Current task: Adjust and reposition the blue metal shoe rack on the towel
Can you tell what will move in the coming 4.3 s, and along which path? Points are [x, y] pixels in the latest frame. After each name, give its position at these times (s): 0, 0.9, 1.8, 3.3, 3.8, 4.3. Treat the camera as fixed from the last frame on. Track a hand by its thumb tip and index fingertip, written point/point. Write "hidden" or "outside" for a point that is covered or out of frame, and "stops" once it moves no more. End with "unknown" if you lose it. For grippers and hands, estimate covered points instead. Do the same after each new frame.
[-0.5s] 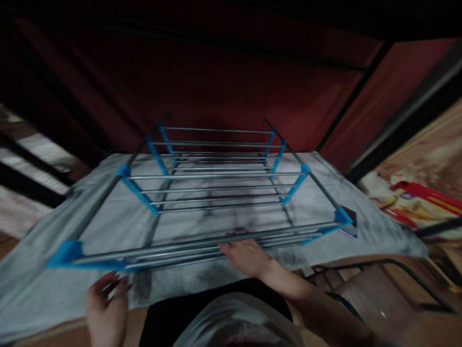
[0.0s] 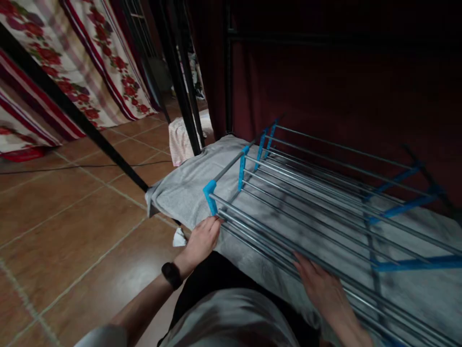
blue and metal shoe rack: [307, 204] [307, 207] [312, 205] [313, 203] [338, 207] [331, 196]
left hand: [217, 230]/[224, 225] [223, 228]/[231, 225] [229, 216]/[230, 221] [218, 227]/[217, 224] [330, 307]/[370, 299] outside/[429, 340]

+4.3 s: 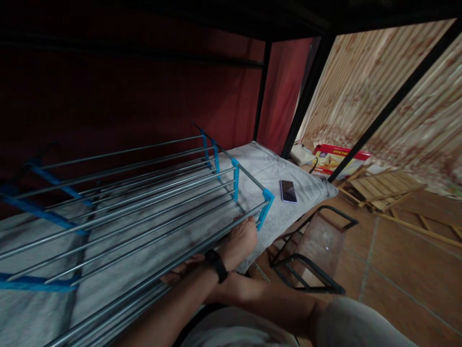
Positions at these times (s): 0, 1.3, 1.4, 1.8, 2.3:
right hand: [182, 292]/[172, 280] [279, 191]/[263, 204] [278, 191]/[263, 205] [278, 190]/[262, 204] [274, 190]/[259, 204]

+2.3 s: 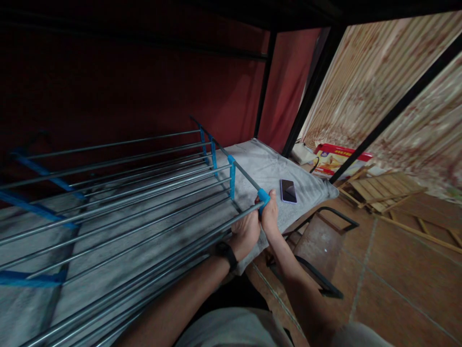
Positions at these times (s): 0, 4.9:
blue and metal shoe rack: [152, 202] [169, 219]
left hand: [260, 213]/[260, 212] [64, 293]/[65, 289]
right hand: [275, 191]/[258, 205] [119, 263]/[121, 261]

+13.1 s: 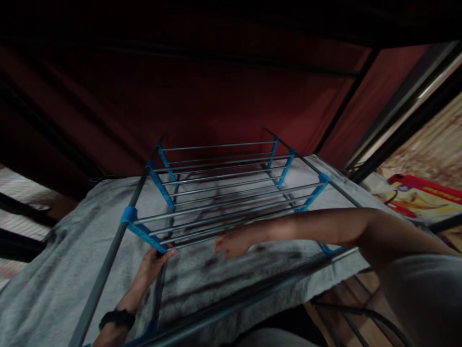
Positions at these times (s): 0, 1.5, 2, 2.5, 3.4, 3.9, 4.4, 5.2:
blue and metal shoe rack: [231, 207] [235, 201] [230, 205] [242, 206] [231, 203] [231, 205] [243, 208] [230, 204]

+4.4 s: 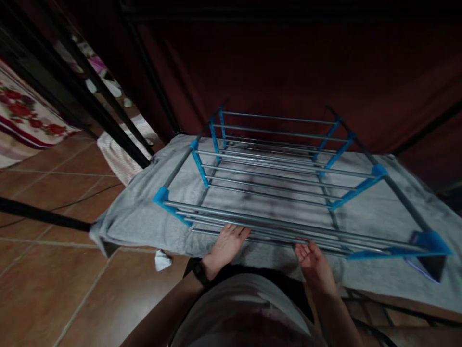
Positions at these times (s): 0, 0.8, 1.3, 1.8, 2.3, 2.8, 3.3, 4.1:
blue and metal shoe rack: [273, 183] [261, 174] [260, 170] [260, 170] [260, 171] [260, 171] [260, 170] [259, 175]
left hand: [246, 237]/[251, 233] [262, 236]/[276, 232] [262, 234]/[275, 230] [257, 234]/[272, 231] stops
right hand: [309, 241]/[306, 242] [317, 249]/[316, 247] [357, 252]/[354, 247] [356, 254]/[352, 251] [355, 253]/[350, 250] [355, 253]/[350, 251] [354, 253]/[349, 250] [351, 252]/[346, 250]

